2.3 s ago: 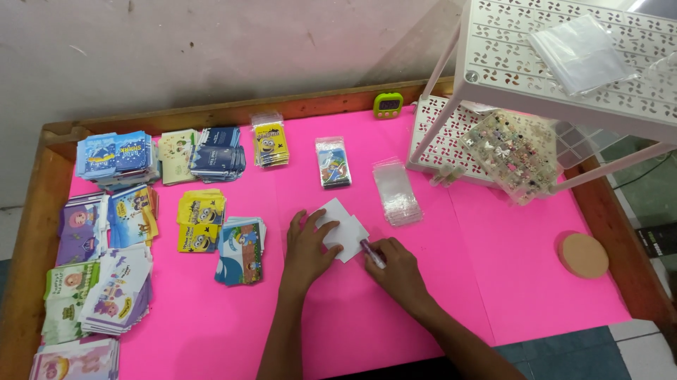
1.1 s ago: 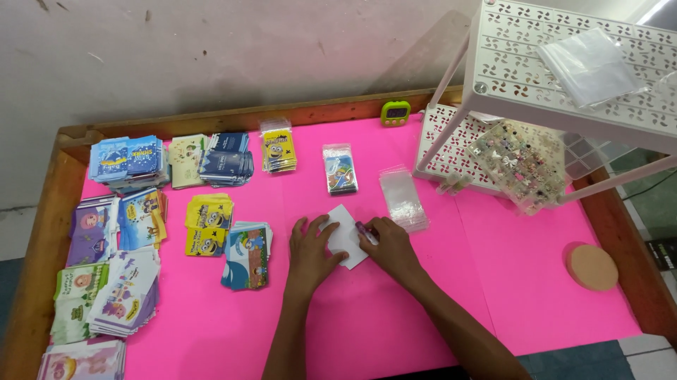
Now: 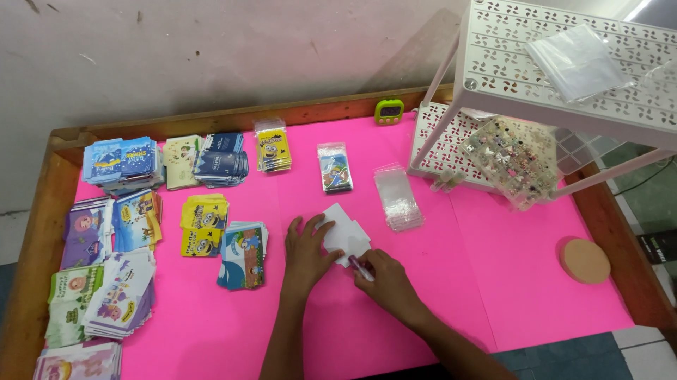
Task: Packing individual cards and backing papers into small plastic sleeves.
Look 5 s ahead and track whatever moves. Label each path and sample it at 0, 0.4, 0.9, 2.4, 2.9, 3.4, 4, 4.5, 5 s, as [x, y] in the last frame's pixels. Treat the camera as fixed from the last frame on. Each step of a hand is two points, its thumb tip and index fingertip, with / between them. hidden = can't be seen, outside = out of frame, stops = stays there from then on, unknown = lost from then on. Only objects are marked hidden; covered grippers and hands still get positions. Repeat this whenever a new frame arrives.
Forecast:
small purple stick-shaped tool: [361, 268] [372, 244] [370, 236] [371, 247] [367, 238] [373, 252] [368, 264] [368, 242] [364, 234]
left hand: [342, 252]/[332, 224] [341, 252]/[332, 224] [342, 252]/[332, 225] [340, 253]/[335, 227] [340, 253]/[335, 227] [339, 253]/[334, 227] [340, 251]/[332, 224] [341, 253]/[344, 239] [340, 248]/[346, 239]
right hand: [355, 273]/[360, 265] [362, 250]/[370, 242] [361, 242]/[369, 234] [361, 252]/[371, 244] [359, 243]/[366, 236] [365, 256]/[373, 250] [362, 269]/[364, 260] [360, 248]/[367, 239] [358, 238]/[365, 231]

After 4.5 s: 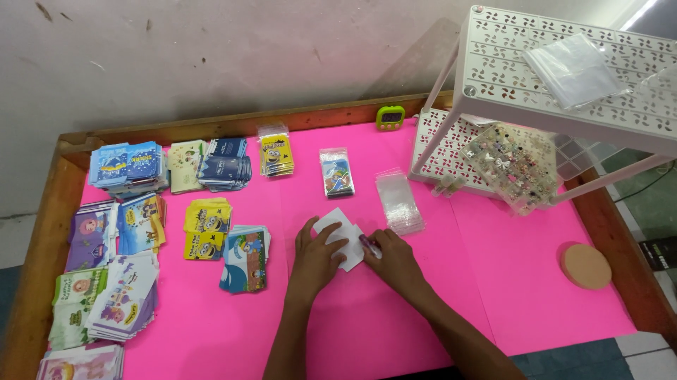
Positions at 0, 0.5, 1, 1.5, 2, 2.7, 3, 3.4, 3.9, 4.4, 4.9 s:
small purple stick-shaped tool: [370, 246] [366, 238] [370, 262] [369, 266] [367, 244] [365, 242] [367, 268] [376, 261] [374, 247] [370, 242] [377, 257]
right hand: [362, 252]/[369, 243] [360, 242]/[367, 235] [367, 265]/[374, 262] [366, 269]/[369, 262] [362, 249]/[367, 240] [358, 245]/[365, 239] [362, 271]/[365, 263] [371, 265]/[375, 258] [367, 252]/[374, 244] [364, 247]/[369, 239] [372, 263]/[377, 254]

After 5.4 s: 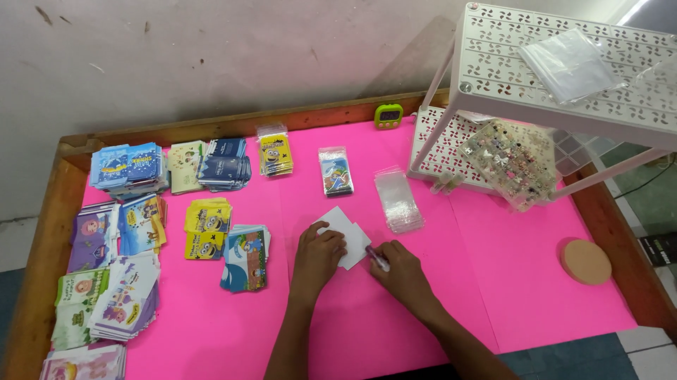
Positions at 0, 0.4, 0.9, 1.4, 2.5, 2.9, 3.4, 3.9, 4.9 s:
small purple stick-shaped tool: [378, 259] [372, 251] [370, 241] [374, 251] [371, 244] [368, 240] [372, 248] [378, 256] [369, 242]
left hand: [342, 249]/[342, 245] [345, 249]/[344, 247] [345, 249]/[345, 248] [343, 245]/[344, 244] [343, 245]/[335, 228] [343, 245]/[334, 226] [341, 247]/[347, 237] stops
right hand: [372, 264]/[375, 258] [365, 256]/[371, 248] [363, 246]/[370, 239] [369, 256]/[372, 249] [364, 250]/[370, 241] [362, 245]/[368, 238] [366, 253]/[370, 245] [373, 260]/[378, 256] [363, 247]/[369, 239]

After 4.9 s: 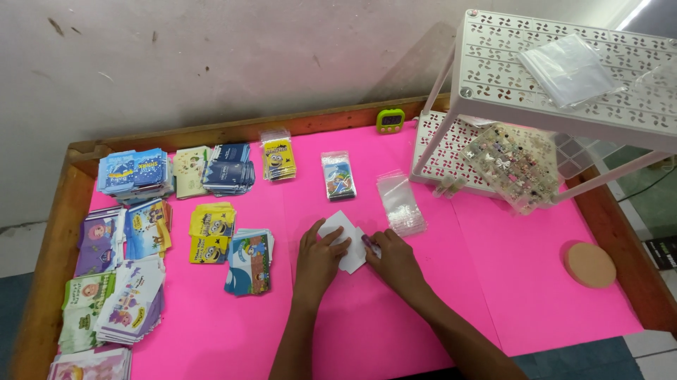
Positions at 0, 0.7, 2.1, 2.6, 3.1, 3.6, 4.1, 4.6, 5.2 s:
small purple stick-shaped tool: [371, 246] [372, 273] [447, 202] stops
left hand: [345, 251]/[351, 241] [343, 250]/[348, 241] [361, 276]/[356, 241] [348, 270]/[356, 240] stops
right hand: [365, 251]/[371, 243] [367, 278]/[370, 270] [441, 226]/[464, 226] [361, 265]/[368, 267] [356, 270]/[365, 270] [380, 258]/[387, 259] [359, 265]/[368, 267] [374, 260]/[381, 261] [360, 267]/[369, 267]

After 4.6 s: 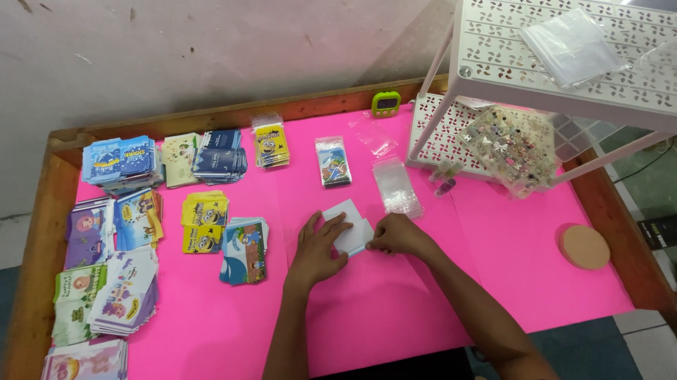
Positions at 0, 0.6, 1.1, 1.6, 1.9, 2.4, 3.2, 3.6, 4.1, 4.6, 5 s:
folded paper card, white with a cartoon-printed side: [347, 228] [346, 228] [348, 227] [344, 244] [345, 246] stops
left hand: [343, 257]/[350, 228] [345, 255]/[352, 228] [350, 252]/[352, 228] [352, 245]/[339, 244] [352, 239]/[352, 223] [350, 238]/[350, 235] [353, 242]/[345, 243] [353, 242]/[349, 234] [354, 240]/[351, 234] [354, 239]/[348, 239] [355, 240]/[355, 227]
right hand: [371, 246]/[378, 247] [357, 253]/[366, 253] [378, 241]/[384, 242] [367, 235]/[366, 217] [365, 234]/[361, 223] [366, 234]/[367, 233] [347, 229]/[353, 235] [362, 232]/[366, 236] [369, 230]/[375, 236] [359, 231]/[364, 235] [373, 230]/[377, 238]

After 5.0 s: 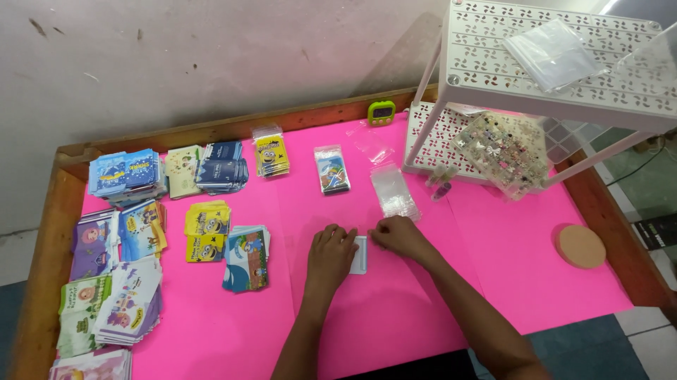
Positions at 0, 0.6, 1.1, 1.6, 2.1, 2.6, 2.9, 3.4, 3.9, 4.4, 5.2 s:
folded paper card, white with a cartoon-printed side: [349, 254] [354, 262] [355, 260] [359, 251] [358, 254] [352, 262] [359, 258] [364, 250] [362, 251] [357, 245] [346, 217]
left hand: [355, 245]/[354, 233] [352, 239]/[349, 236] [348, 233]/[348, 232] [349, 233]/[349, 234] [352, 234]/[352, 232] [346, 237]/[346, 238] [349, 242]/[346, 244] [349, 236]/[351, 235] [348, 245]/[347, 243] [348, 228]/[348, 233] [333, 219]/[331, 212]
right hand: [372, 235]/[377, 243] [364, 241]/[362, 235] [352, 229]/[351, 227] [358, 219]/[357, 221] [356, 224]/[356, 226] [352, 230]/[351, 230] [355, 228]/[355, 228] [367, 218]/[365, 220] [363, 221]/[360, 223] [365, 214]/[359, 211] [356, 228]/[357, 223]

